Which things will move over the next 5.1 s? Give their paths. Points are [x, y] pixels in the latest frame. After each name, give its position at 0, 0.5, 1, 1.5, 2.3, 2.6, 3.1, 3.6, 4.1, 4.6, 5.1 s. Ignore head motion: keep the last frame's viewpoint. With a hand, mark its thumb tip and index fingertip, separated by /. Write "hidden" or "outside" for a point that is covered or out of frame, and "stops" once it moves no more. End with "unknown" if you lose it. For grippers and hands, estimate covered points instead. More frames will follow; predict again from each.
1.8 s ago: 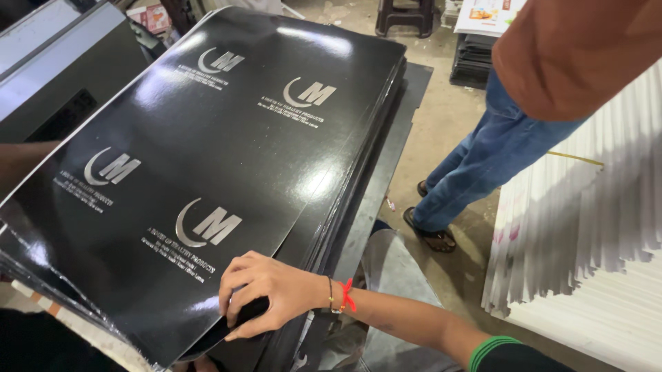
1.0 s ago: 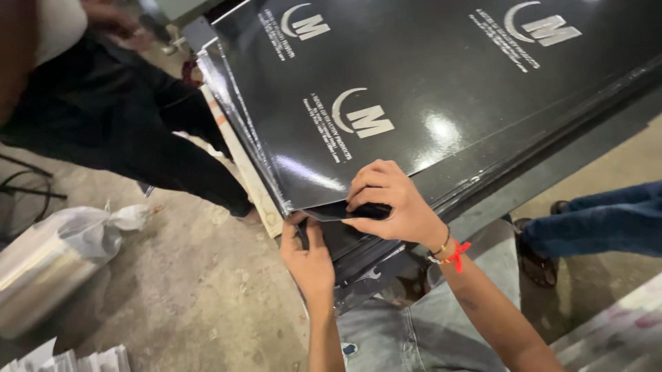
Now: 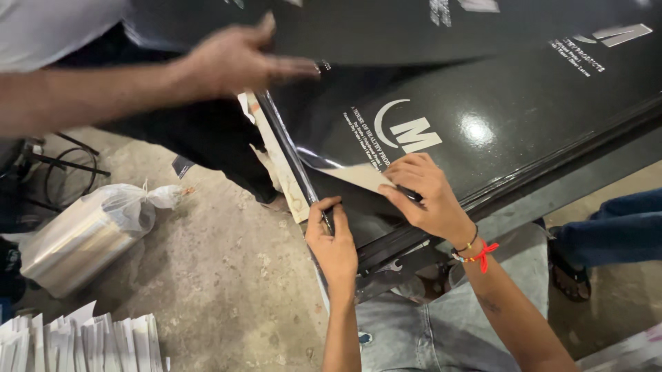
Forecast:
glossy black printed sheet: [455, 109] [457, 76] [435, 110] [406, 141] [406, 141] hidden hidden hidden hidden hidden hidden
glossy black printed sheet: hidden hidden hidden [339, 231] [421, 177] [409, 153] [389, 156] [377, 154] [377, 154] [377, 154] hidden
glossy black printed sheet: hidden hidden hidden hidden hidden hidden hidden [356, 209] [377, 171] [469, 156] [430, 128]
left hand: [338, 206]/[340, 201] [340, 203]/[332, 191] [345, 214]/[343, 201] [342, 206]/[340, 210] [336, 210]/[341, 213] [336, 205]/[333, 223] [346, 208]/[341, 206] [344, 205]/[344, 207] [327, 203]/[332, 221] [338, 211]/[340, 211] [350, 199]/[347, 195]
right hand: [383, 191]/[388, 184] [447, 140]/[444, 153] [365, 206]/[347, 198] [367, 229]/[352, 200] [380, 188]/[389, 180] [394, 167]/[404, 162] [358, 179]/[356, 181] [369, 219]/[362, 196] [382, 185]/[386, 175] [385, 177]/[389, 169] [390, 168]/[392, 163]

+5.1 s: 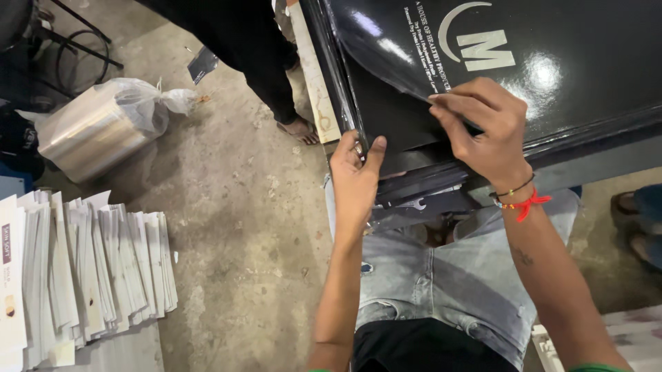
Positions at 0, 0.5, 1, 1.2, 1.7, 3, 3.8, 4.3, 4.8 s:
glossy black printed sheet: [496, 57] [575, 26] [573, 31] [487, 62] [487, 63] [487, 63] [461, 54] stops
glossy black printed sheet: hidden [457, 80] [457, 80] [457, 80] [457, 80] [524, 114] [513, 112] [503, 113] [502, 103]
left hand: [384, 137]/[381, 132] [392, 139]/[385, 145] [386, 148]/[383, 147] [383, 144]/[381, 142] [379, 143]/[379, 143] [377, 138]/[385, 139] [388, 137]/[395, 142] [390, 134]/[397, 151] [364, 136]/[383, 157]
right hand: [437, 104]/[441, 97] [556, 52]/[567, 42] [550, 65]/[546, 47] [432, 124]/[396, 110] [407, 135]/[392, 98] [419, 111]/[431, 108] [397, 137]/[387, 106] [414, 175]/[396, 120] [433, 125]/[431, 112]

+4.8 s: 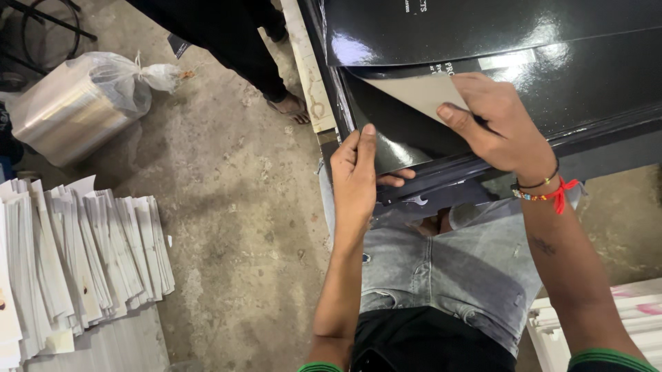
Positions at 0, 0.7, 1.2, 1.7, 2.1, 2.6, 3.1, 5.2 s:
glossy black printed sheet: [517, 88] [502, 58] [502, 71] [626, 0] outside stops
glossy black printed sheet: hidden [400, 108] hidden hidden hidden [561, 108] [479, 123] [564, 78]
left hand: [366, 124]/[386, 147] [367, 128]/[387, 147] [366, 133]/[381, 145] [364, 148]/[372, 156] [368, 170]/[362, 164] [355, 186]/[340, 166] [376, 200]/[376, 171] [383, 177]/[367, 154]
right hand: [441, 112]/[439, 98] [506, 66]/[509, 102] [426, 107]/[410, 95] [392, 168]/[386, 114] [402, 189]/[403, 150] [423, 151]/[435, 144] [442, 138]/[455, 133] [419, 180]/[415, 164]

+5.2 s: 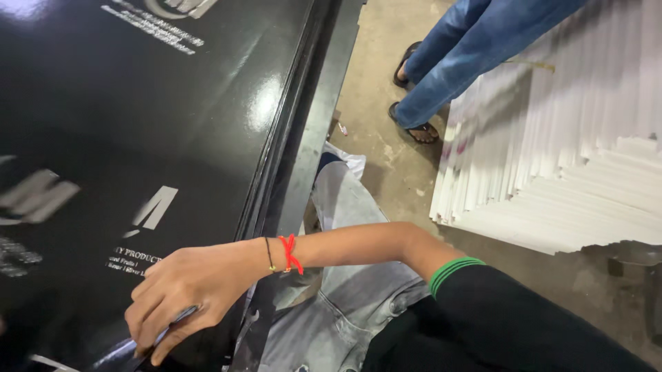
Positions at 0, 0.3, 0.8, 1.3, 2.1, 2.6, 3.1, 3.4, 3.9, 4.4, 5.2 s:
glossy black printed sheet: [197, 165] [133, 173] [147, 161] [96, 180] [63, 211] [63, 211] hidden hidden hidden hidden hidden
glossy black printed sheet: hidden hidden outside outside [52, 291] [77, 229] [50, 210] [37, 197] [50, 210] [54, 230] hidden
glossy black printed sheet: hidden hidden hidden hidden hidden hidden hidden [66, 303] [66, 303] [81, 359] [55, 247]
left hand: [174, 350]/[139, 350] [176, 354]/[124, 367] [123, 352]/[124, 338] [124, 355]/[127, 337] outside/[99, 348] [134, 370]/[122, 355] outside/[117, 367] outside outside/[106, 354] [114, 358]/[110, 352] outside/[100, 360]
right hand: [170, 361]/[153, 353] [149, 354]/[139, 348] [114, 250]/[121, 248] [63, 310]/[56, 309] [140, 364]/[98, 357] [106, 334]/[83, 336] [112, 289]/[108, 281] [62, 198]/[73, 193] [90, 322]/[58, 332] [118, 359]/[75, 354] [94, 322]/[109, 302]

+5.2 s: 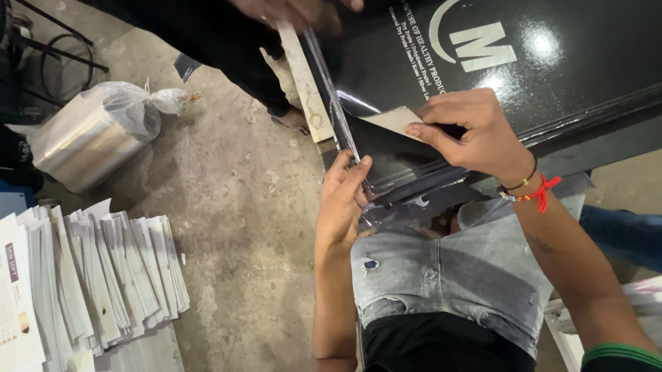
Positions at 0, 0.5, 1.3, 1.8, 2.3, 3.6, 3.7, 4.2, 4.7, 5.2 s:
glossy black printed sheet: [486, 62] [482, 62] [466, 66] [465, 54] [465, 54] hidden hidden hidden hidden hidden
glossy black printed sheet: hidden [383, 145] [383, 145] [408, 145] [515, 99] [468, 72] [468, 72] [468, 72] [468, 72] hidden
glossy black printed sheet: hidden hidden hidden hidden hidden [399, 154] [403, 154] [412, 139] [500, 106] [489, 82]
left hand: [366, 160]/[372, 153] [371, 153]/[372, 154] [373, 152]/[371, 153] [361, 145]/[370, 160] [367, 152]/[373, 153] [368, 150]/[370, 152] [370, 147]/[371, 153] [355, 149]/[369, 162] [365, 143]/[376, 160] [381, 144]/[384, 147]
right hand: [410, 130]/[425, 127] [412, 104]/[445, 99] [397, 151]/[387, 133] [412, 164]/[410, 129] [415, 142]/[429, 133] [394, 175]/[382, 144] [402, 184]/[381, 143] [406, 149]/[406, 140] [398, 153]/[427, 145] [403, 159]/[411, 151]

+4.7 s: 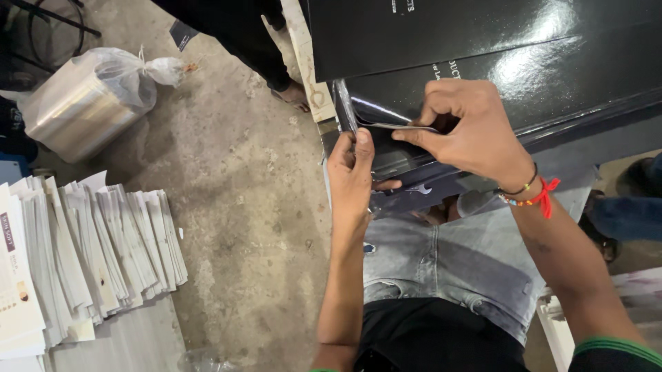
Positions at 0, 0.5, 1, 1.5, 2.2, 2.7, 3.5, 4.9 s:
glossy black printed sheet: [507, 88] [497, 62] [495, 61] [497, 59] [503, 58] [488, 52] [496, 42] [565, 22]
left hand: [363, 128]/[375, 145] [381, 129]/[383, 132] [380, 130]/[382, 132] [382, 132]/[382, 134] [383, 142]/[389, 140] [382, 139]/[379, 136] [386, 139]/[382, 140] [385, 140]/[380, 145]
right hand: [398, 138]/[428, 130] [403, 145]/[411, 136] [399, 135]/[395, 130] [403, 139]/[397, 135] [382, 136]/[383, 122] [431, 134]/[414, 113] [451, 138]/[450, 72] [488, 89]/[525, 20]

